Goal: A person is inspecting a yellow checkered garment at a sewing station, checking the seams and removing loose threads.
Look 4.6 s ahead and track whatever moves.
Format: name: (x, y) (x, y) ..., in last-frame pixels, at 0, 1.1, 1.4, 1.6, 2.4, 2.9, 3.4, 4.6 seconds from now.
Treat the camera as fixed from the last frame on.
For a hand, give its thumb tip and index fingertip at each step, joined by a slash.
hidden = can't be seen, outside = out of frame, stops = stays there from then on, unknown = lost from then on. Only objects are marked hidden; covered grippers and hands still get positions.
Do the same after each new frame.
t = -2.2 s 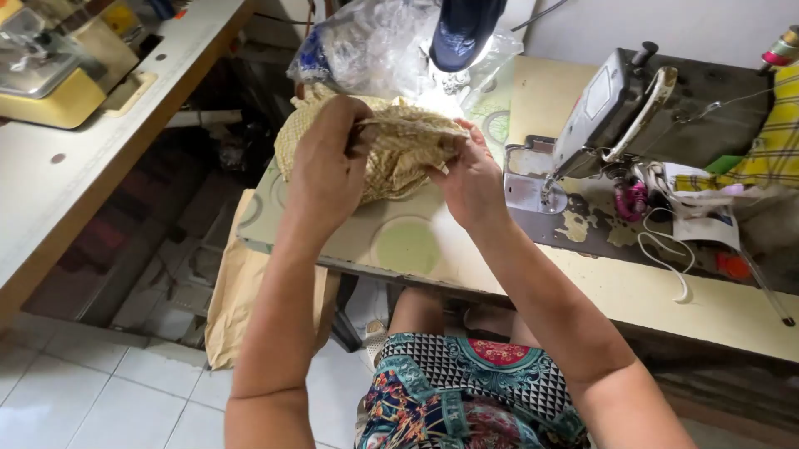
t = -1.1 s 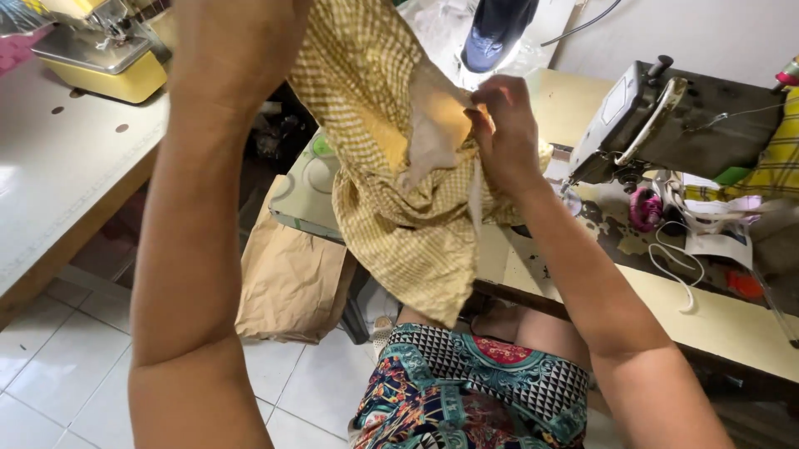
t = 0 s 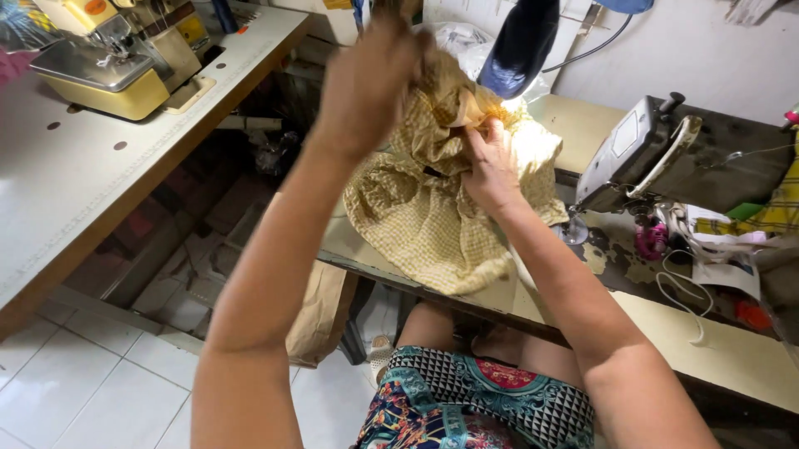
yellow checkered garment: (443, 187) (450, 215) (452, 211) (460, 212) (460, 218) stops
small metal thread snips: hidden (467, 172) (480, 141) (476, 139) (467, 148) hidden hidden (467, 145)
left hand: (416, 47)/(427, 37) (475, 164)/(470, 161) (489, 140)/(480, 135) (493, 139)/(475, 134) (499, 142)/(493, 145) (505, 147)/(500, 152) (508, 150)/(504, 155) (494, 144)/(476, 135)
right hand: (468, 166)/(460, 128) (502, 192)/(514, 205) (524, 172)/(511, 157) (526, 169)/(509, 155) (510, 166)/(509, 160) (506, 154)/(516, 150) (524, 148)/(522, 153) (505, 153)/(510, 153)

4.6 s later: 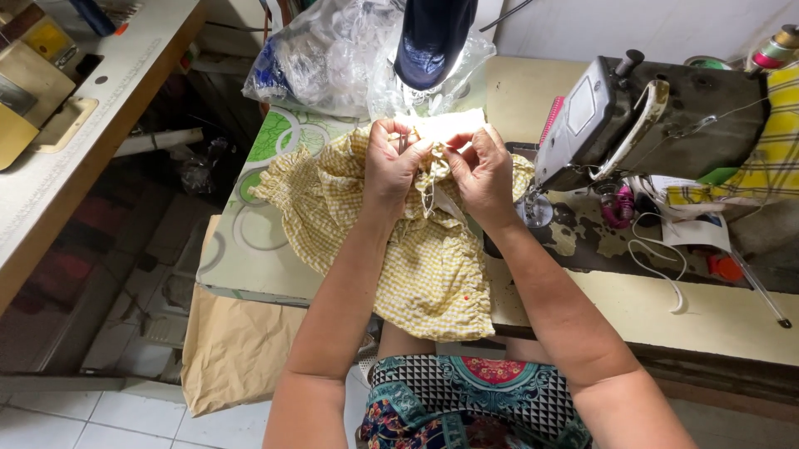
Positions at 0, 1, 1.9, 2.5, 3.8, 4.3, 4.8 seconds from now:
small metal thread snips: (402, 143) (408, 149) (408, 150) (413, 153) (421, 168) hidden hidden
left hand: (432, 137)/(409, 130) (438, 142)/(418, 137) (439, 141)/(416, 136) (437, 147)/(419, 139) (445, 157)/(432, 151) (444, 162)/(430, 155) (437, 165)/(425, 156)
right hand: (445, 148)/(450, 146) (451, 150)/(451, 144) (455, 149)/(464, 138) (446, 159)/(442, 157) (452, 173)/(455, 171) (461, 165)/(460, 171) (448, 173)/(449, 176)

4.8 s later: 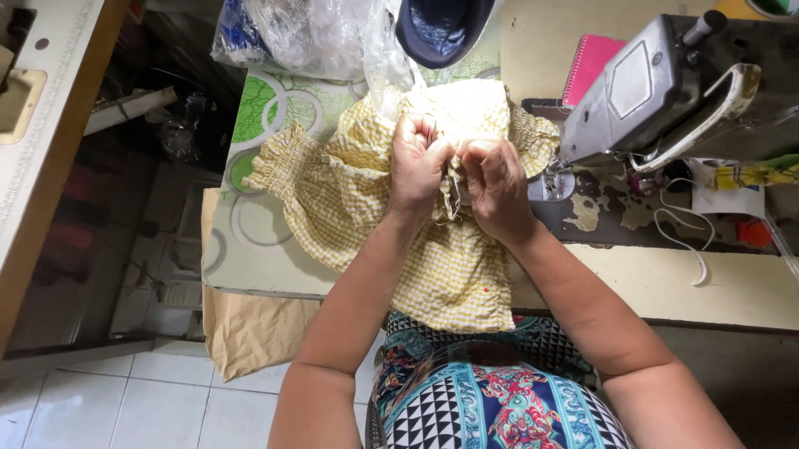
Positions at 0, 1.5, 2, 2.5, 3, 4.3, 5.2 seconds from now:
small metal thread snips: hidden (432, 158) (424, 142) (414, 130) (427, 138) (432, 149) (433, 152)
left hand: (450, 143)/(436, 134) (462, 144)/(459, 135) (456, 138)/(456, 150) (443, 127)/(445, 136) (459, 137)/(461, 143) (468, 140)/(467, 153) (471, 151)/(473, 155)
right hand: (464, 159)/(464, 162) (499, 119)/(488, 119) (488, 131)/(499, 133) (484, 143)/(486, 144) (480, 128)/(492, 113) (478, 143)/(487, 141) (486, 149)/(489, 145)

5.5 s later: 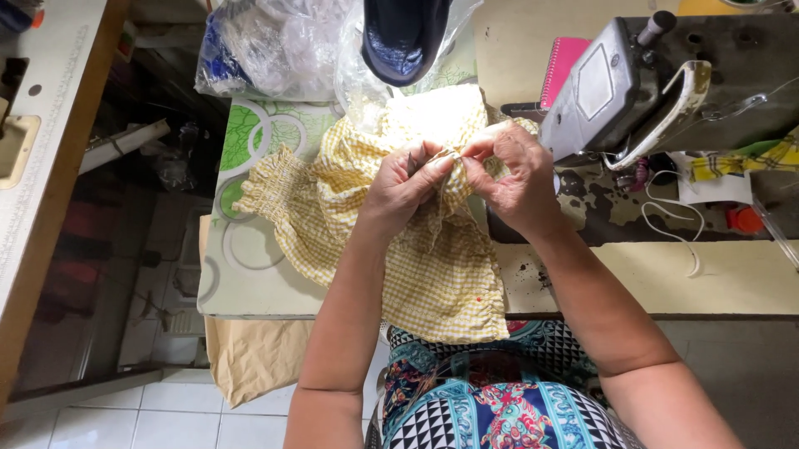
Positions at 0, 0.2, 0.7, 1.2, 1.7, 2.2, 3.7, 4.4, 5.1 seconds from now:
small metal thread snips: (413, 163) (413, 164) (418, 168) (420, 168) (417, 165) (415, 167) (431, 206) (424, 192) (411, 164)
left hand: (449, 162)/(453, 163) (445, 162)/(451, 165) (451, 164)/(459, 166) (451, 161)/(455, 168) (447, 164)/(449, 170) (449, 166)/(452, 170) (441, 173)/(446, 187) (446, 170)/(439, 176) (443, 151)/(447, 161)
right hand: (463, 156)/(465, 152) (475, 153)/(475, 154) (463, 157)/(467, 151) (466, 160)/(470, 158) (490, 145)/(489, 148) (472, 153)/(475, 153) (471, 188)/(472, 187) (481, 165)/(481, 162) (464, 151)/(461, 145)

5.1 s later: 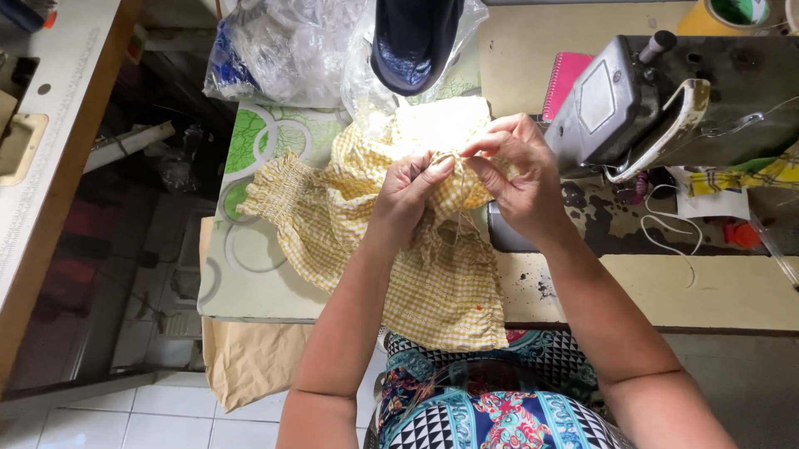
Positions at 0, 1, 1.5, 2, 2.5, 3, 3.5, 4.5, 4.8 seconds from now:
small metal thread snips: (416, 171) (424, 189) (421, 181) (420, 173) (417, 172) (423, 174) (415, 168) (399, 163) hidden
left hand: (448, 159)/(451, 169) (474, 190)/(457, 163) (457, 169)/(458, 166) (452, 166)/(458, 175) (450, 166)/(454, 180) (460, 166)/(458, 183) (448, 162)/(446, 184) (429, 158)/(430, 164) (467, 193)/(463, 191)
right hand: (468, 159)/(466, 154) (468, 160)/(474, 161) (475, 158)/(475, 167) (467, 170)/(471, 164) (478, 163)/(480, 165) (468, 171)/(474, 173) (507, 156)/(504, 159) (450, 163)/(440, 179) (456, 148)/(463, 174)

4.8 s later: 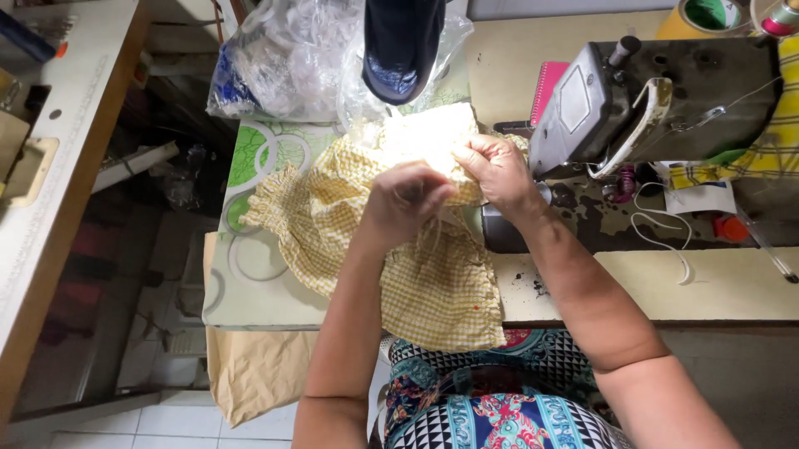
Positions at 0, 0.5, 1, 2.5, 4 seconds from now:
yellow checkered garment: (409, 243) (414, 240) (402, 258) (405, 253) (402, 235)
small metal thread snips: hidden hidden hidden (418, 205) (390, 184)
left hand: (458, 190)/(454, 189) (448, 199)/(426, 134) (333, 189)/(332, 184) (417, 183)/(417, 190) (397, 180)/(387, 178)
right hand: (446, 149)/(453, 174) (438, 165)/(432, 183) (402, 215)/(414, 169) (446, 176)/(441, 166) (455, 231)/(454, 224)

